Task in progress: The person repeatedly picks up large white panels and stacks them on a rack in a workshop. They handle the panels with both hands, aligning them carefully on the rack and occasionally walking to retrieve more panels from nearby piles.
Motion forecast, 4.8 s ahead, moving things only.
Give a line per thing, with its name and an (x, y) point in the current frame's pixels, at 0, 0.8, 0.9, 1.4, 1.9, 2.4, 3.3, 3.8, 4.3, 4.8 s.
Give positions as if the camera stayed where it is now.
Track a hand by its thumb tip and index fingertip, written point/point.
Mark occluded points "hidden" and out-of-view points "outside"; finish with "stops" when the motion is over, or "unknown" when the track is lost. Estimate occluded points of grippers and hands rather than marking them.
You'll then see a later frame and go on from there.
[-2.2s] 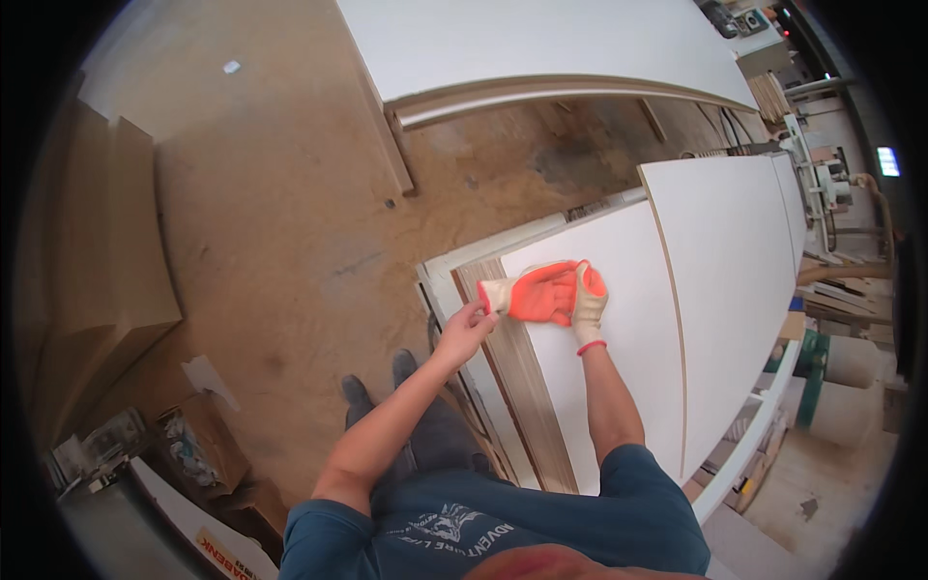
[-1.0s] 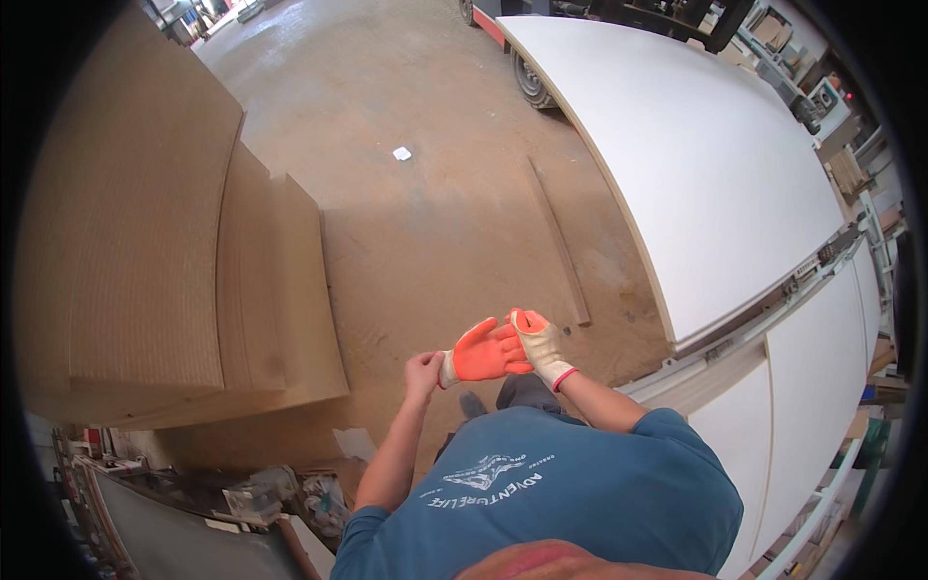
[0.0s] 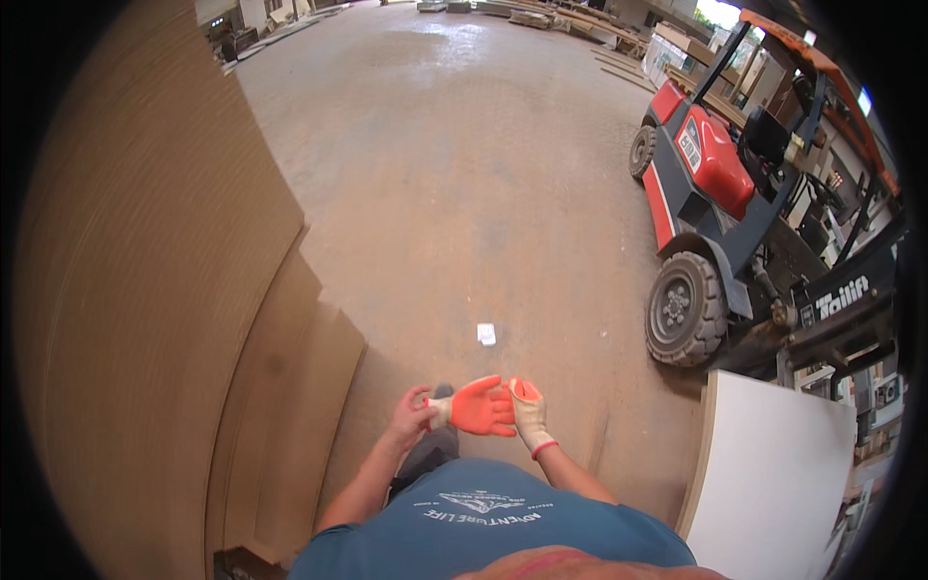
orange and cream work glove: (473, 409) (420, 210) (433, 191) (484, 125) (520, 98) (530, 88) (602, 68) (625, 64) (662, 84) (694, 104)
left hand: (440, 407)/(436, 387) (420, 213)/(421, 213) (405, 229)/(403, 232) (482, 125)/(489, 126) (514, 93)/(515, 96) (528, 85)/(533, 87) (578, 72)/(576, 72) (623, 63)/(624, 66) (655, 84)/(655, 86) (696, 104)/(697, 107)
right hand: (514, 378)/(508, 383) (567, 216)/(569, 225) (563, 180)/(563, 185) (585, 179)/(587, 183) (599, 149)/(599, 150) (607, 107)/(608, 111) (636, 77)/(635, 80) (642, 106)/(642, 109) (680, 92)/(679, 94) (691, 118)/(688, 117)

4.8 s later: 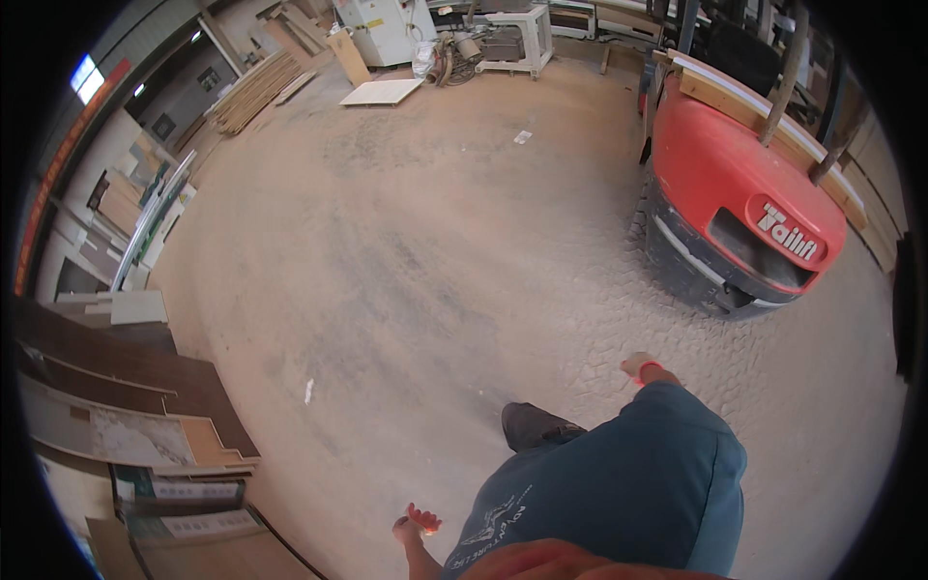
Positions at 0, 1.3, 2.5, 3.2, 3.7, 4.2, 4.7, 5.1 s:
orange and cream work glove: (422, 519) (284, 194) (326, 92) (303, 84) (294, 83) (286, 79) hidden hidden
left hand: (409, 516)/(410, 508) (275, 191)/(284, 195) (323, 90)/(329, 88) (305, 78)/(309, 80) (296, 80)/(300, 81) (286, 76)/(288, 77) (286, 98)/(286, 101) (293, 88)/(292, 90)
right hand: (620, 366)/(628, 372) (273, 205)/(278, 211) (319, 100)/(323, 101) (301, 90)/(303, 91) (294, 85)/(297, 86) (285, 81)/(288, 82) (299, 73)/(302, 75) (308, 63)/(310, 64)

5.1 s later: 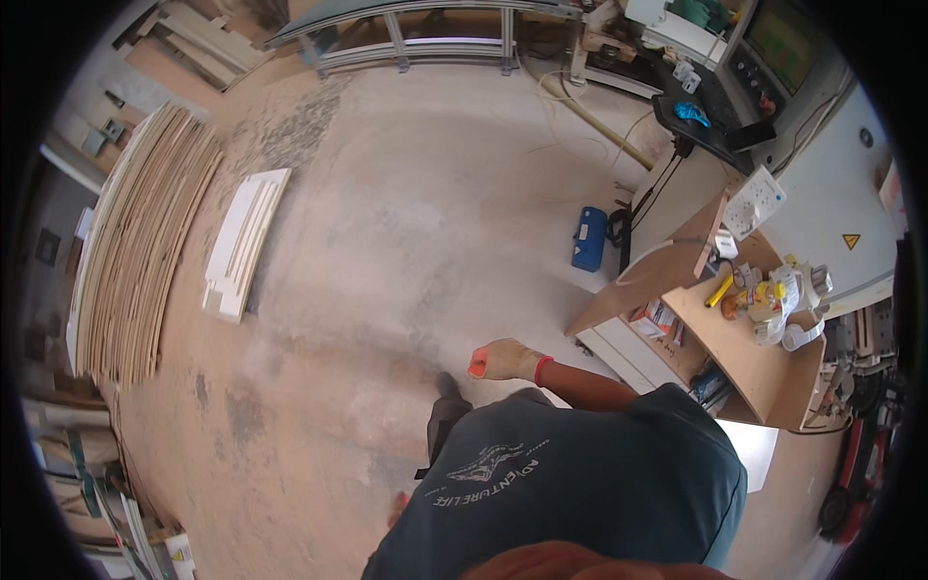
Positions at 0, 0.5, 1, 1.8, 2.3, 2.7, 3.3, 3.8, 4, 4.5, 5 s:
left hand: (407, 468)/(410, 476) (359, 151)/(361, 153) (415, 135)/(411, 141) (637, 87)/(632, 89) (681, 102)/(674, 102) (737, 122)/(734, 121) (760, 138)/(756, 138) (798, 140)/(797, 146) (792, 129)/(793, 139) (790, 131)/(791, 138) (792, 126)/(789, 131)
right hand: (476, 372)/(483, 368) (477, 158)/(483, 168) (567, 77)/(572, 86) (647, 68)/(646, 75) (721, 138)/(717, 143) (730, 170)/(726, 170) (817, 173)/(814, 177) (825, 209)/(825, 210) (827, 184)/(826, 187) (811, 148)/(814, 152) (815, 143)/(814, 148)

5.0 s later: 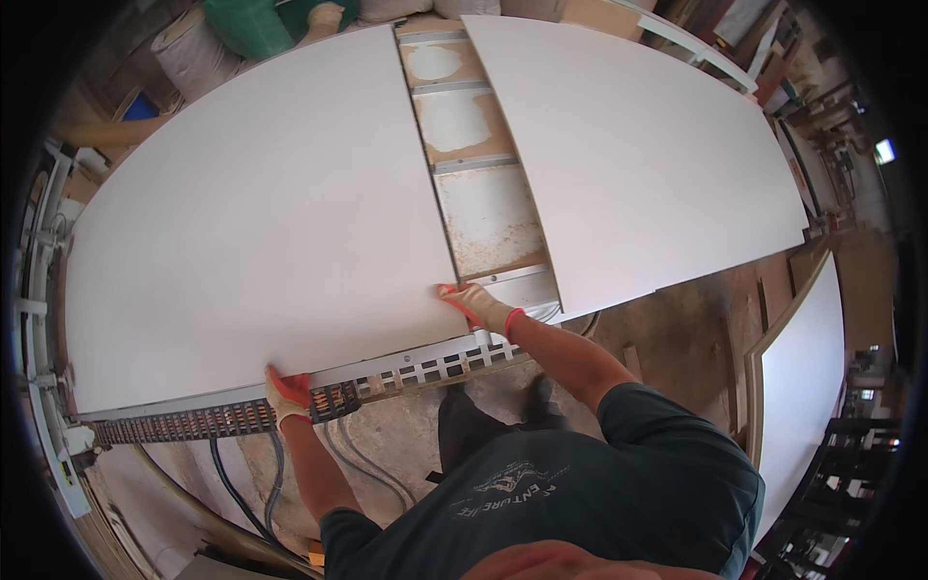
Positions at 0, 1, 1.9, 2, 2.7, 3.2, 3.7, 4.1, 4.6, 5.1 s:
large white panel: (261, 225) (543, 264) (253, 340) (245, 352) (211, 337) (228, 335) (252, 327) (278, 343) (342, 331) (501, 317)
left hand: (261, 366)/(278, 362) (594, 383)/(598, 381) (324, 558)/(329, 548) (303, 552)/(310, 542) (144, 467)/(144, 472) (141, 434)/(151, 437) (137, 436)/(147, 436) (141, 435)/(151, 434) (162, 437)/(173, 434) (313, 435)/(324, 436)
right hand: (436, 290)/(440, 304) (695, 306)/(696, 314) (411, 373)/(433, 350) (414, 369)/(439, 350) (315, 448)/(341, 454) (260, 458)/(259, 445) (271, 456)/(271, 449) (272, 486)/(274, 477) (413, 458)/(407, 451) (377, 438)/(371, 425)

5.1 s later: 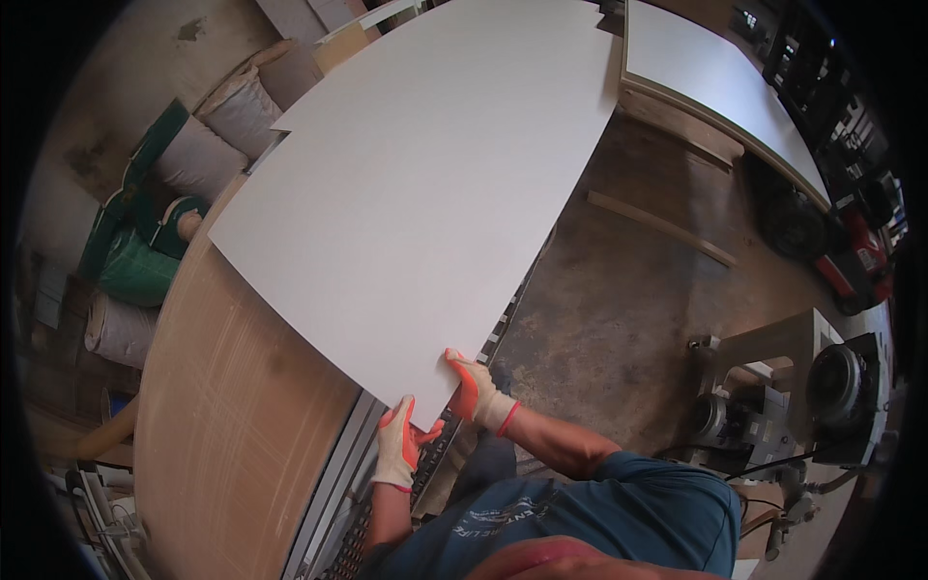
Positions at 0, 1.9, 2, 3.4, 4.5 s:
large white panel: (435, 196) (443, 61) (441, 62) (468, 66) (464, 59)
large white panel: (508, 22) (508, 22) (508, 22) (508, 22) (533, 7)
left hand: (403, 398)/(416, 398) (461, 192)/(472, 214) (464, 188)/(475, 210) (457, 189)/(456, 203) (468, 147)/(451, 147)
right hand: (449, 350)/(438, 350) (512, 148)/(511, 160) (510, 149)/(509, 162) (559, 118)/(556, 127) (568, 60)/(567, 68)

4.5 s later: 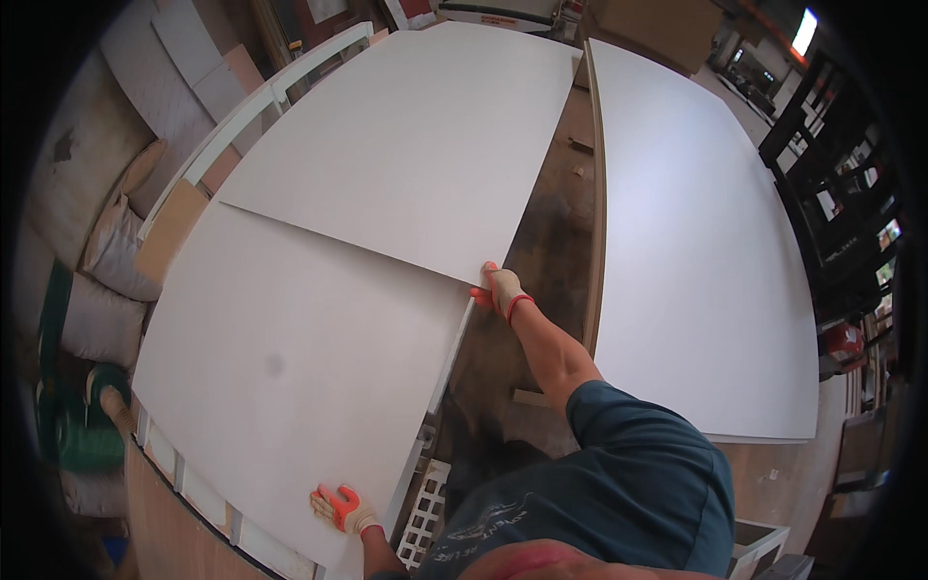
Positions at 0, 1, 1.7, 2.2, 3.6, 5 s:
large white panel: (290, 362) (250, 345) (250, 345) (250, 345) (250, 345) (280, 484)
large white panel: (420, 145) (413, 178) (411, 165) (399, 171) (393, 193) (361, 210)
left hand: (339, 488)/(318, 488) (323, 295)/(332, 295) (333, 295)/(347, 303) (334, 293)/(345, 295) (308, 279)/(289, 263) (313, 533)/(298, 544)
right hand: (486, 264)/(483, 275) (493, 348)/(491, 365) (500, 350)/(498, 370) (505, 337)/(503, 357) (526, 341)/(522, 359) (443, 415)/(435, 423)

